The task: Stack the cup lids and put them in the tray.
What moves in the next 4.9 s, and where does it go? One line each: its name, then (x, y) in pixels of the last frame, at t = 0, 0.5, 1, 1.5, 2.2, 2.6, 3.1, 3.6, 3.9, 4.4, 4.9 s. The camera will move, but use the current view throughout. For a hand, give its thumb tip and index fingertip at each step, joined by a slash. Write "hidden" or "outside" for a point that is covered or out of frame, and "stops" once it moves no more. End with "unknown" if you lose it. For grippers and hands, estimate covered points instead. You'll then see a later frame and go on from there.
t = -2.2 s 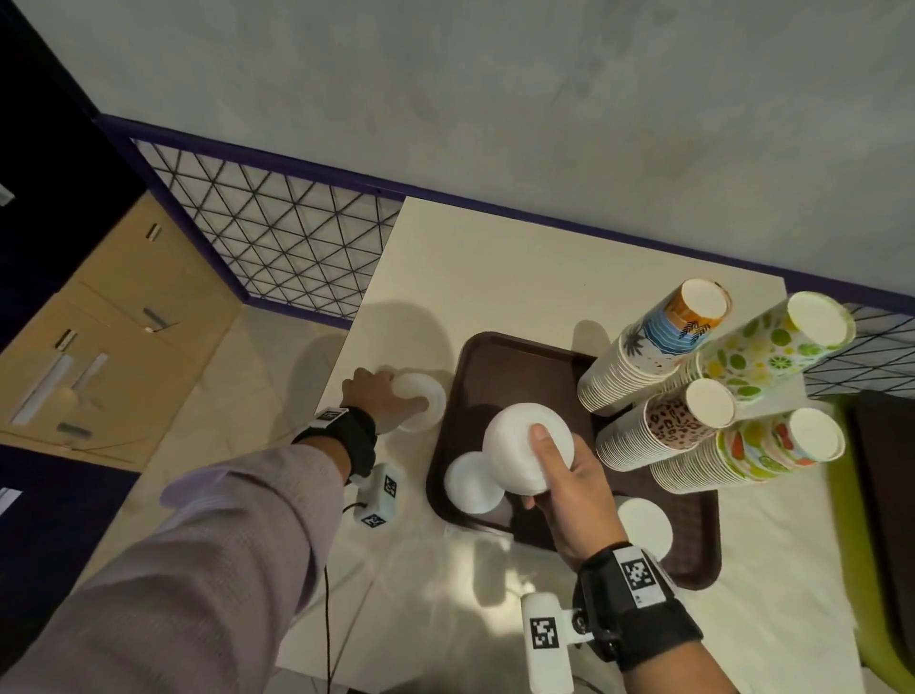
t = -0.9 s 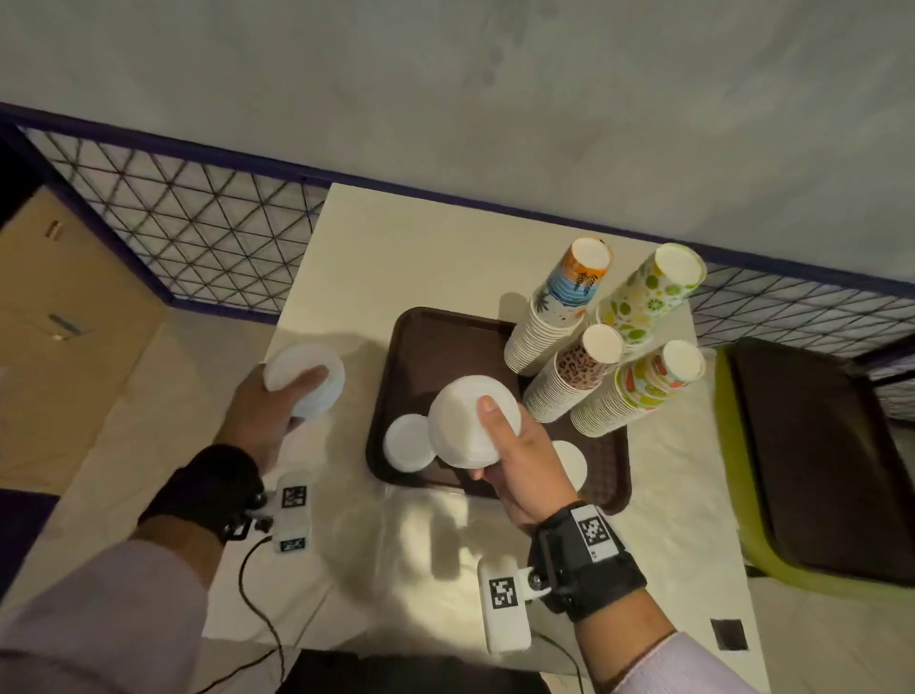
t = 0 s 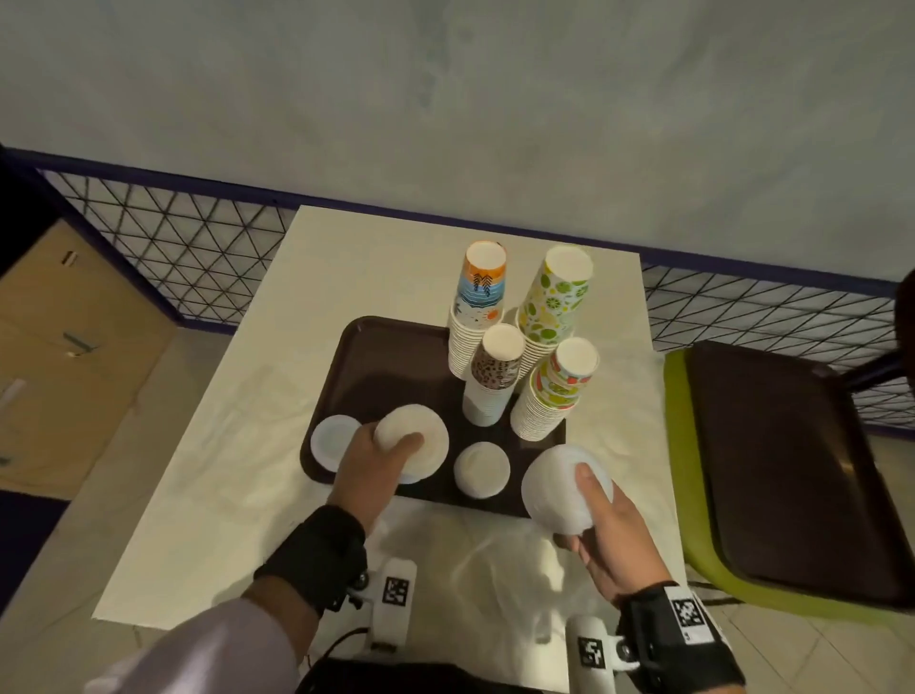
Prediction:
stack of large white cup lids: (566, 489) (565, 474) (564, 474) (559, 476) (558, 485) (561, 483) (554, 468) (535, 460) (546, 462) (542, 463) (499, 458)
stack of glossy white cup lids: (410, 442) (433, 445) (420, 451) (422, 453) (423, 444) stops
stack of small white cup lids: (482, 469) (482, 469) (482, 469) (482, 469) (482, 469) (482, 469) (485, 469) (486, 472) (493, 477) (483, 487) (455, 497)
left hand: (419, 431)/(393, 420) (439, 434)/(424, 434) (433, 437)/(404, 436) (430, 444)/(400, 447) (426, 437)/(395, 456) (417, 449)/(397, 460) (484, 470)/(469, 495) (488, 468)/(475, 471) (497, 466)/(480, 479) (488, 476)/(473, 474) (454, 493)/(449, 488)
right hand: (579, 463)/(565, 466) (572, 457)/(580, 461) (570, 456)/(580, 464) (565, 458)/(572, 464) (563, 469)/(572, 474) (567, 465)/(574, 469) (566, 450)/(564, 451) (546, 446)/(540, 438) (557, 447)/(547, 442) (559, 449)/(546, 445) (504, 438)/(515, 446)

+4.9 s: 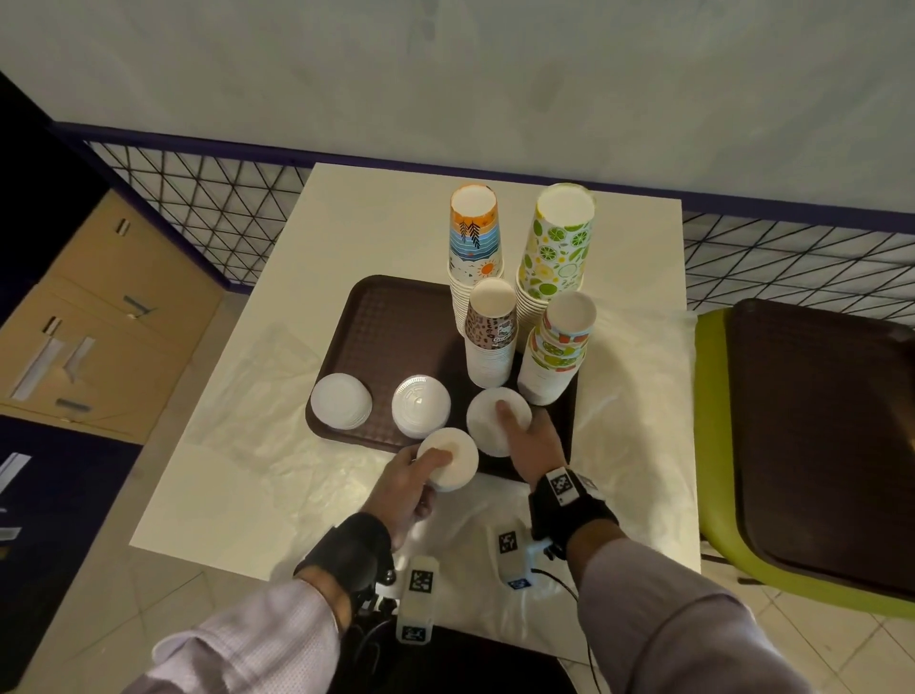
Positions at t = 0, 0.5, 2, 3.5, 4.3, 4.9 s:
stack of large white cup lids: (499, 421) (483, 421) (485, 425) (520, 431) stops
stack of glossy white cup lids: (420, 405) (420, 405) (420, 405) (420, 405) (419, 414) (451, 415)
stack of small white cup lids: (448, 458) (448, 467) (363, 419) (406, 421) (344, 420) (345, 426)
left hand: (444, 454)/(443, 449) (445, 458)/(445, 450) (348, 416)/(360, 409) (399, 416)/(407, 418) (331, 420)/(346, 413) (331, 424)/(343, 417)
right hand: (502, 401)/(519, 410) (480, 409)/(507, 406) (411, 440)/(406, 391) (489, 452)/(500, 402) (397, 437)/(399, 393) (419, 437)/(426, 393)

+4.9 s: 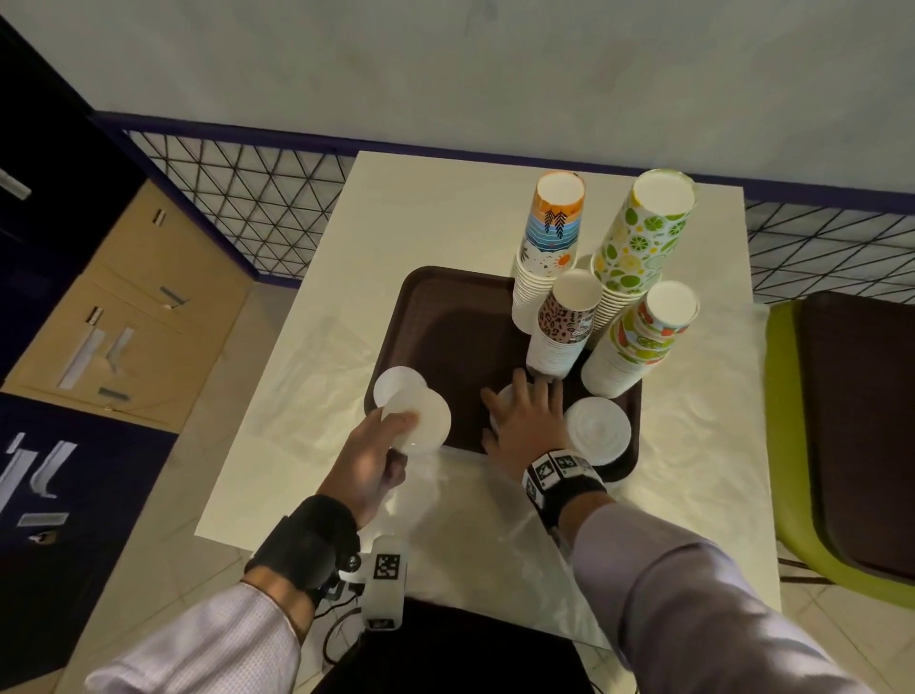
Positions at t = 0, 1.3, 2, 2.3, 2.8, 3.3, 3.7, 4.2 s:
stack of medium white cup lids: (397, 388) (397, 388) (397, 388) (397, 388) (397, 388) (397, 388) (397, 388) (423, 380)
stack of small white cup lids: (416, 421) (338, 391) (368, 390) (375, 393) (409, 385) (409, 389) (400, 394) (406, 399)
left hand: (410, 419)/(415, 411) (325, 388)/(321, 392) (356, 383)/(362, 385) (364, 384)/(367, 388) (406, 374)/(388, 365) (406, 378)/(385, 364) (403, 378)/(367, 347) (410, 424)/(421, 369)
right hand: (483, 432)/(488, 387) (414, 403)/(414, 381) (423, 405)/(423, 372) (412, 410)/(415, 356) (498, 413)/(499, 392) (489, 414)/(488, 392) (479, 414)/(489, 369) (444, 417)/(455, 355)

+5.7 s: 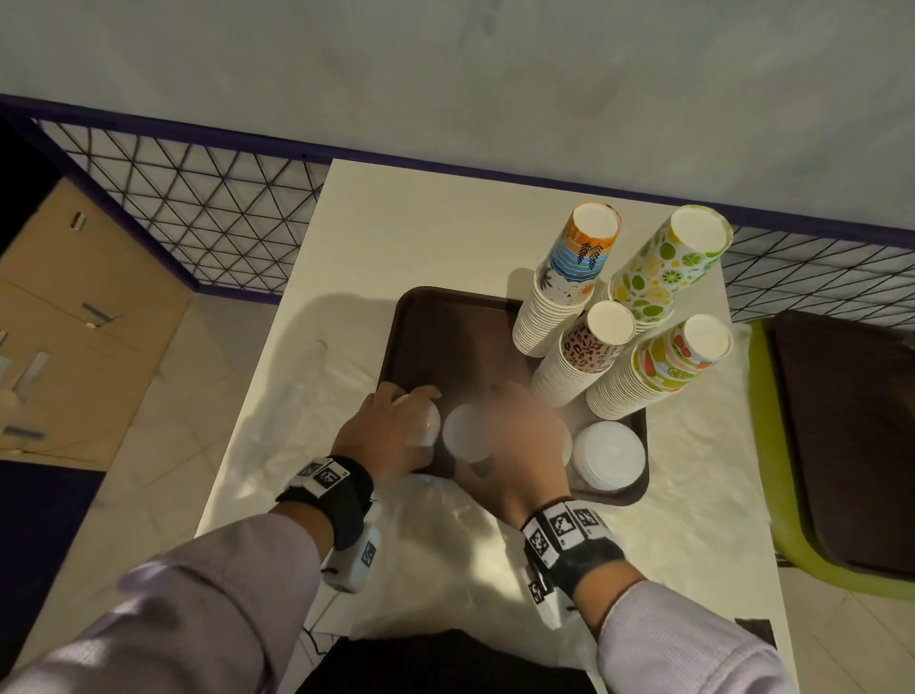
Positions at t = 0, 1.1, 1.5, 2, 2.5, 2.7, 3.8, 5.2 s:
left hand: (435, 456)/(434, 392) (484, 464)/(479, 422) (488, 466)/(478, 434) (541, 411)/(526, 393) (544, 419)/(525, 425) (544, 417)/(527, 423) (497, 459)/(484, 433) (418, 412)/(408, 388)
right hand: (457, 464)/(480, 405) (527, 473)/(525, 434) (529, 479)/(525, 436) (620, 469)/(634, 442) (617, 458)/(629, 423) (618, 460)/(630, 424) (548, 477)/(546, 447) (467, 448)/(466, 402)

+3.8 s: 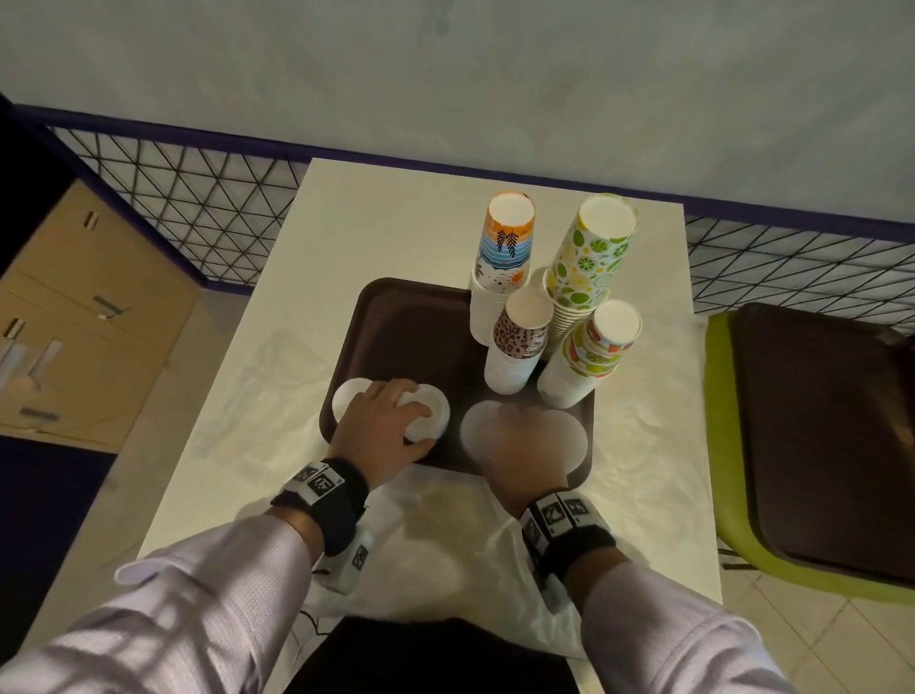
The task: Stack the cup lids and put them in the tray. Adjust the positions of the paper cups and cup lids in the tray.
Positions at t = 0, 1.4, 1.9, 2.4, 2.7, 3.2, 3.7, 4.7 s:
stack of leopard-print paper cups: (518, 341) (518, 341) (518, 341) (518, 341) (518, 341) (525, 342) (502, 344) (407, 320)
stack of colorful fruit-print paper cups: (589, 355) (589, 355) (589, 355) (589, 355) (589, 355) (587, 360) (571, 355) (525, 342)
left hand: (433, 440)/(425, 415) (356, 393)/(351, 371) (358, 415)/(357, 395) (410, 365)/(395, 329) (503, 348)/(483, 290) (551, 342)/(526, 288) (513, 350)/(493, 301) (419, 335)/(397, 288)
right hand: (484, 459)/(486, 431) (401, 428)/(404, 384) (415, 442)/(414, 410) (451, 429)/(444, 400) (598, 368)/(599, 329) (593, 354)/(604, 297) (573, 356)/(586, 295) (510, 342)/(545, 300)

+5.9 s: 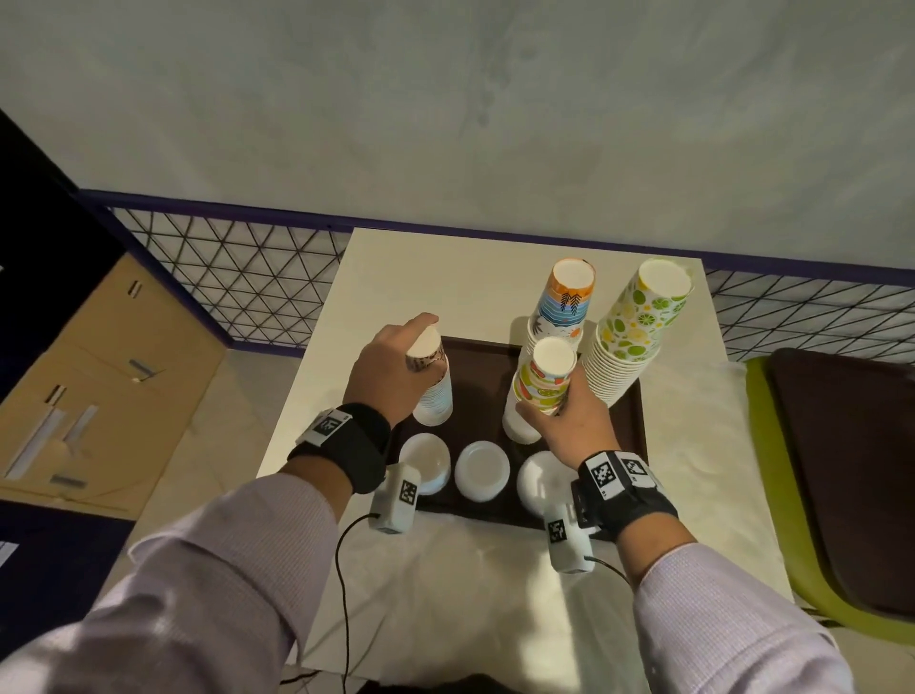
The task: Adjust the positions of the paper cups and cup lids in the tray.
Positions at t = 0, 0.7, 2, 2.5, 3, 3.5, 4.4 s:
stack of leopard-print paper cups: (429, 375) (430, 371) (431, 357) stops
stack of colorful fruit-print paper cups: (539, 389) (498, 372) (497, 364) (502, 369) (500, 368) (501, 368) (519, 400)
stack of blue and orange beach-print paper cups: (559, 313) (559, 313) (559, 313) (549, 341) (553, 360) (558, 368) (580, 368)
left hand: (439, 366)/(436, 319) (447, 361)/(441, 314) (480, 355)/(464, 288) (514, 341)/(512, 321) (513, 341)/(511, 318) (515, 343)/(509, 319) (575, 344)/(564, 279)
right hand: (521, 406)/(549, 370) (480, 384)/(511, 351) (523, 377)/(548, 347) (537, 309)/(544, 261) (553, 333)/(555, 283) (557, 347)/(561, 293) (672, 280)/(680, 233)

